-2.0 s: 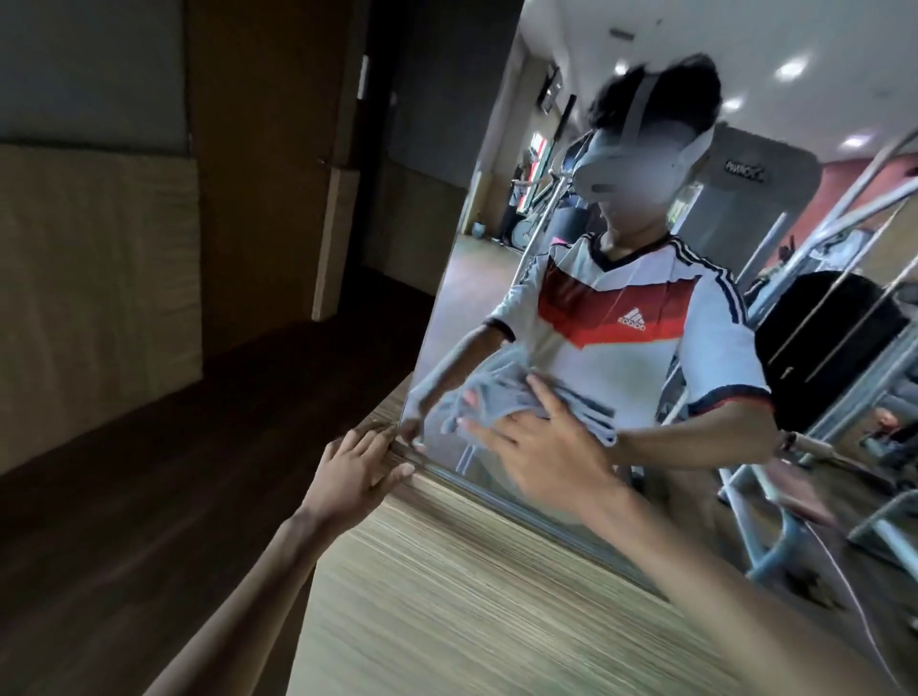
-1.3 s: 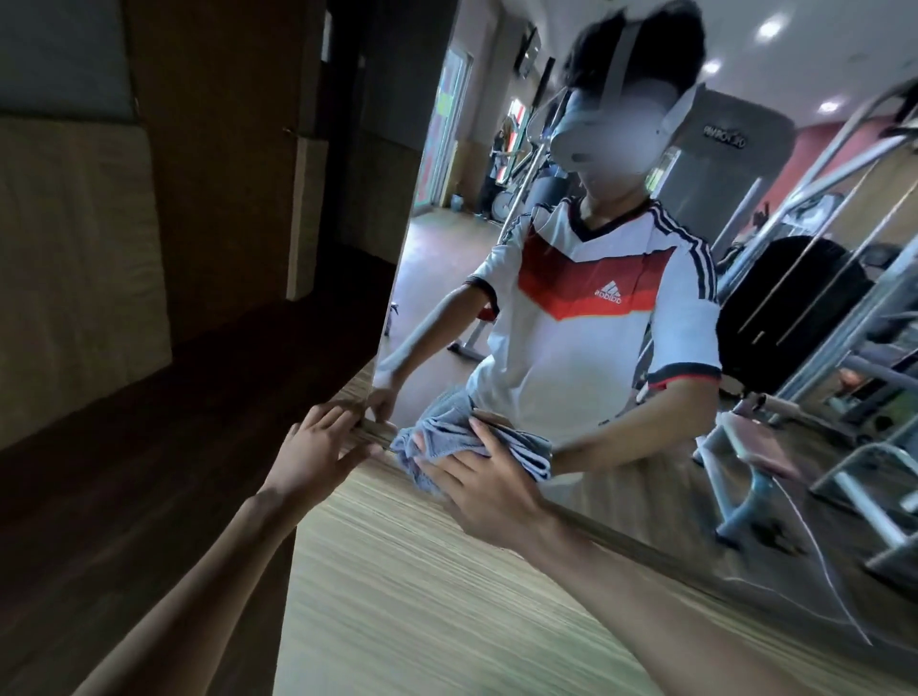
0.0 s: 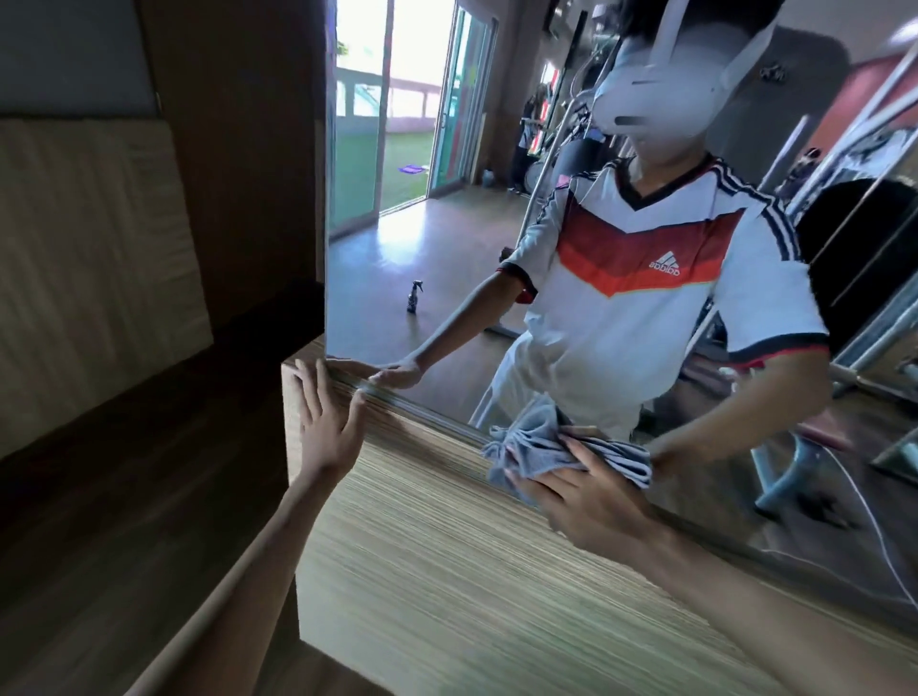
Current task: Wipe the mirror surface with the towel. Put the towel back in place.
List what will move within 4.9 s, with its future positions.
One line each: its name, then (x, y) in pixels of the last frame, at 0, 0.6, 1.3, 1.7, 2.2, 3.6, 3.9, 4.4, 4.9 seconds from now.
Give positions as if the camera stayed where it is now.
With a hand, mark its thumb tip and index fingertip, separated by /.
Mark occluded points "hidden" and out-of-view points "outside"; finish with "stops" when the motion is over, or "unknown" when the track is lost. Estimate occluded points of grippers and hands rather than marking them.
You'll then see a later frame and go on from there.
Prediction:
gray towel: (552, 459) (557, 456) (615, 486) (755, 548) (793, 567) outside outside outside outside
left hand: (363, 392)/(316, 361) (431, 426)/(379, 416) (481, 460)/(456, 456) (484, 452)/(433, 449) (598, 499)/(540, 494) (879, 625)/(783, 600) (869, 657)/(791, 598) outside outside
right hand: (551, 496)/(519, 460) (563, 502)/(529, 479) (619, 521)/(577, 501) (749, 571)/(706, 536) (810, 615)/(747, 587) outside outside outside outside

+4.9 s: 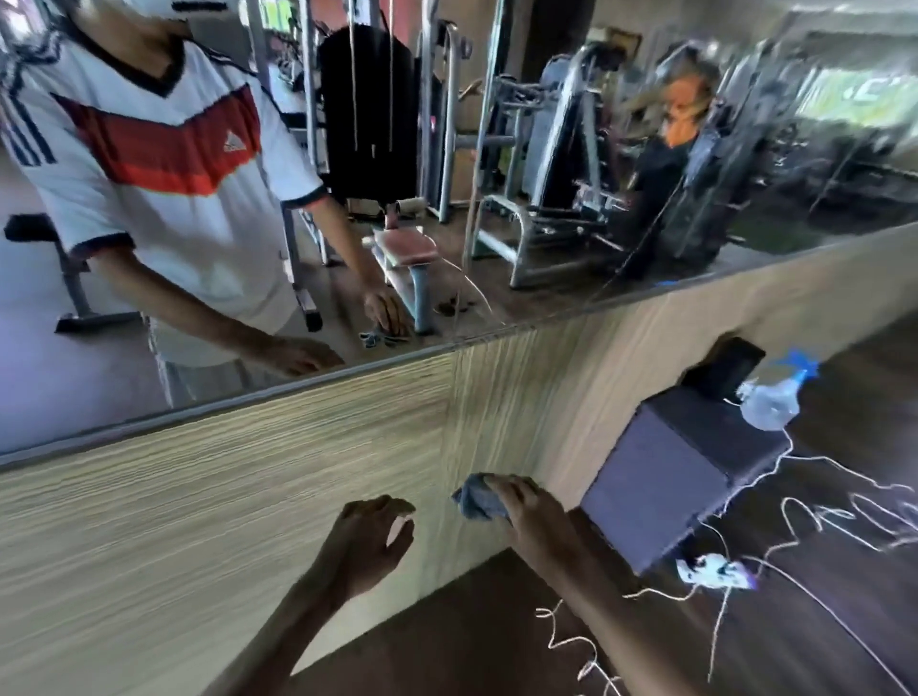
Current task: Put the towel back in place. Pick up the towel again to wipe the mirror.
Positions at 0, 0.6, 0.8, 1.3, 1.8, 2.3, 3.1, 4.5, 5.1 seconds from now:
gray towel: (485, 498) (773, 586) (815, 594) (825, 453) (822, 319) (897, 147) outside outside outside
left hand: (410, 521)/(413, 515) (655, 528)/(646, 503) (711, 536)/(689, 524) (771, 427)/(733, 427) (778, 300)/(760, 304) (864, 120)/(846, 120) outside outside outside
right hand: (501, 535)/(486, 491) (755, 596)/(766, 589) (802, 605)/(810, 592) (825, 461)/(819, 451) (829, 325)/(828, 316) (898, 157)/(905, 136) outside outside outside

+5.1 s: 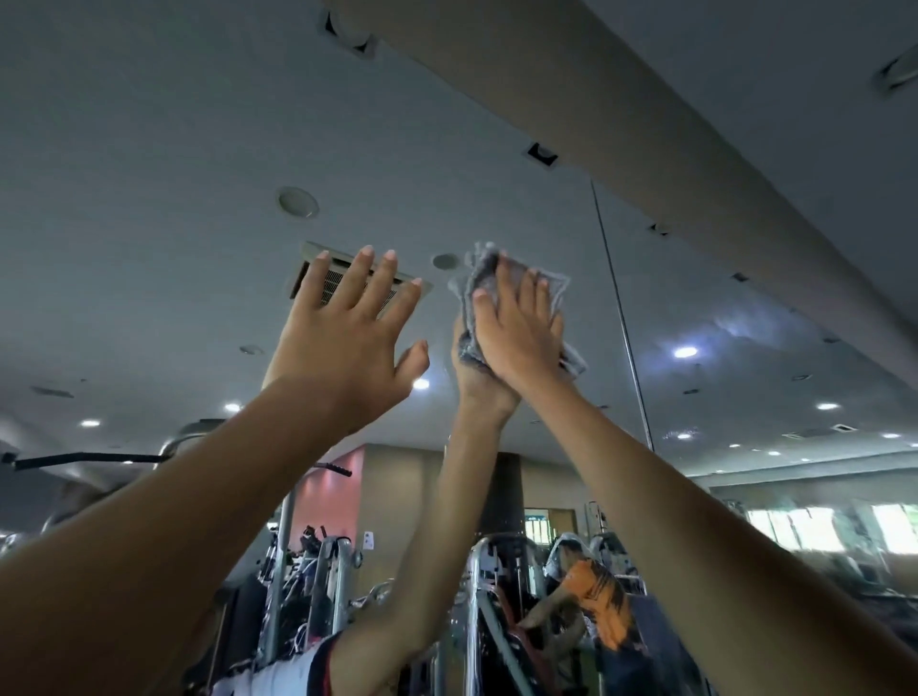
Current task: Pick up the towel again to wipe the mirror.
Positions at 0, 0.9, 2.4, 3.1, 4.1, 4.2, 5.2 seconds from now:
gray towel: (509, 309) (505, 370) (495, 339) (498, 422) (515, 404) (503, 456) (546, 446)
left hand: (425, 336)/(417, 265) (425, 350)/(402, 267) (416, 364)/(394, 290) (416, 372)/(399, 297) (424, 419)/(385, 333) (425, 421)/(387, 332) (416, 481)/(387, 389)
right hand: (482, 290)/(507, 251) (487, 362)/(495, 311) (466, 324)/(484, 278) (466, 421)/(474, 360) (482, 389)/(501, 338) (471, 456)/(478, 388) (518, 422)/(543, 380)

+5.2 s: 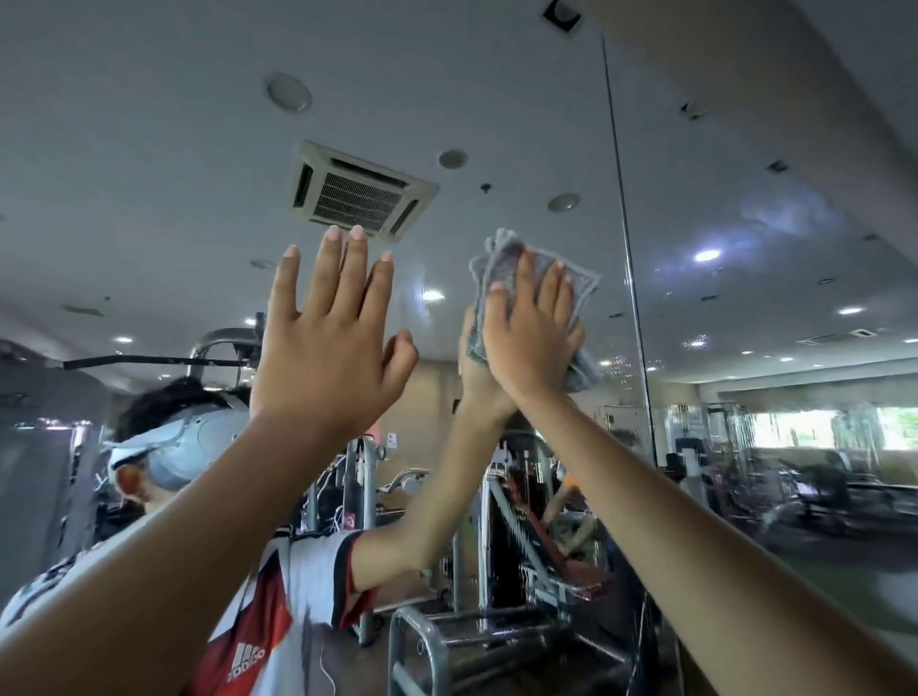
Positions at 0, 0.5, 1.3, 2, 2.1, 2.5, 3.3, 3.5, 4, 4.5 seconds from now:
gray towel: (531, 309) (544, 348) (493, 379) (494, 471) (541, 474) (501, 457) (575, 555) (545, 472) (576, 558) (594, 640)
left hand: (403, 324)/(374, 246) (405, 343)/(377, 259) (408, 370)/(378, 290) (400, 415)/(373, 331) (400, 442)/(374, 354) (401, 458)/(374, 371) (394, 531)/(374, 443) (391, 534)/(373, 447) (379, 615)/(360, 523) outside/(356, 609)
right hand: (503, 284)/(531, 248) (523, 334)/(543, 290) (460, 374)/(475, 317) (477, 493)/(474, 428) (524, 481)/(527, 421) (476, 461)/(493, 397) (553, 553)/(573, 494) (515, 464)/(546, 421) (553, 546)/(587, 495) (577, 641)/(610, 583)

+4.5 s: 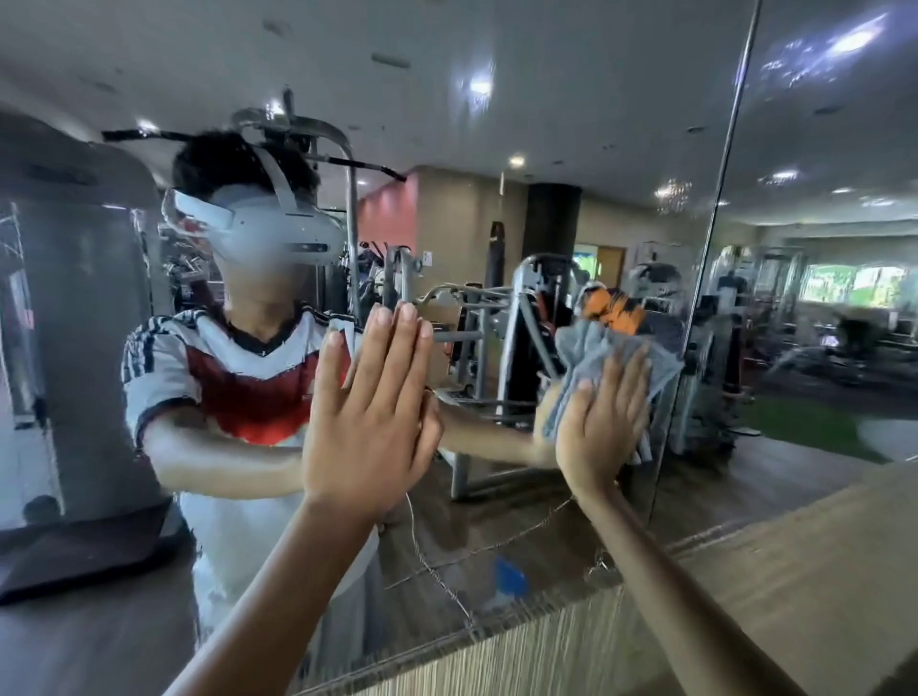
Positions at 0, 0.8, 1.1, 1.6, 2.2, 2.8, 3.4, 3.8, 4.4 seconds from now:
gray towel: (605, 380) (531, 382) (581, 459) (567, 499) (580, 512) (598, 470) (609, 373) (557, 372) (580, 338)
left hand: (429, 391)/(415, 317) (429, 392)/(414, 320) (428, 391)/(414, 319) (414, 466)/(397, 399) (412, 470)/(393, 403) (415, 471)/(395, 404) (402, 452)/(389, 391) (388, 329)/(378, 257) (395, 332)/(379, 253)
right hand: (591, 379)/(631, 343) (493, 388)/(534, 340) (564, 466)/(593, 425) (548, 507)/(558, 458) (566, 516)/(584, 473) (580, 477)/(613, 439) (590, 371)/(622, 343) (532, 389)/(550, 340) (554, 350)/(574, 298)

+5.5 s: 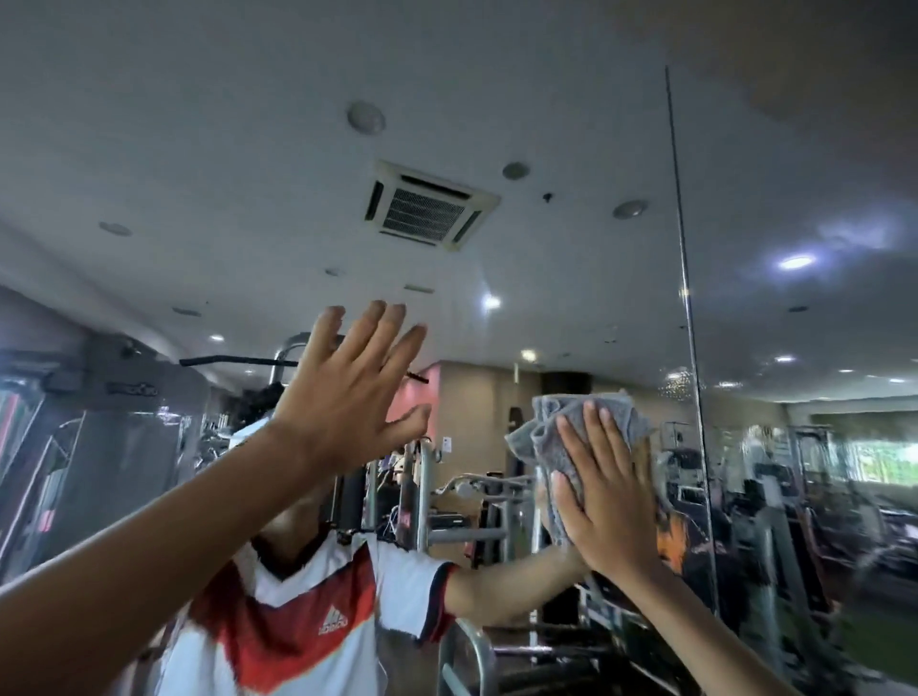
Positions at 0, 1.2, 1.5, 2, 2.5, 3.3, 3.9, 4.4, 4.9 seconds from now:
gray towel: (581, 452) (579, 264) (477, 198) (501, 201) (526, 243) (433, 232) (431, 273) (493, 305) (511, 350)
left hand: (420, 401)/(394, 330) (370, 272)/(358, 218) (352, 252)/(326, 182) (317, 264)/(295, 196) (316, 261)/(294, 196) (313, 339)/(281, 256) (307, 337)/(279, 259) (298, 383)/(278, 300) (304, 411)/(279, 327)
right hand: (562, 464)/(567, 408) (562, 261)/(566, 218) (450, 192)/(461, 143) (467, 184)/(499, 147) (504, 235)/(521, 193) (405, 233)/(421, 181) (403, 276)/(417, 220) (461, 295)/(488, 251) (488, 348)/(511, 301)

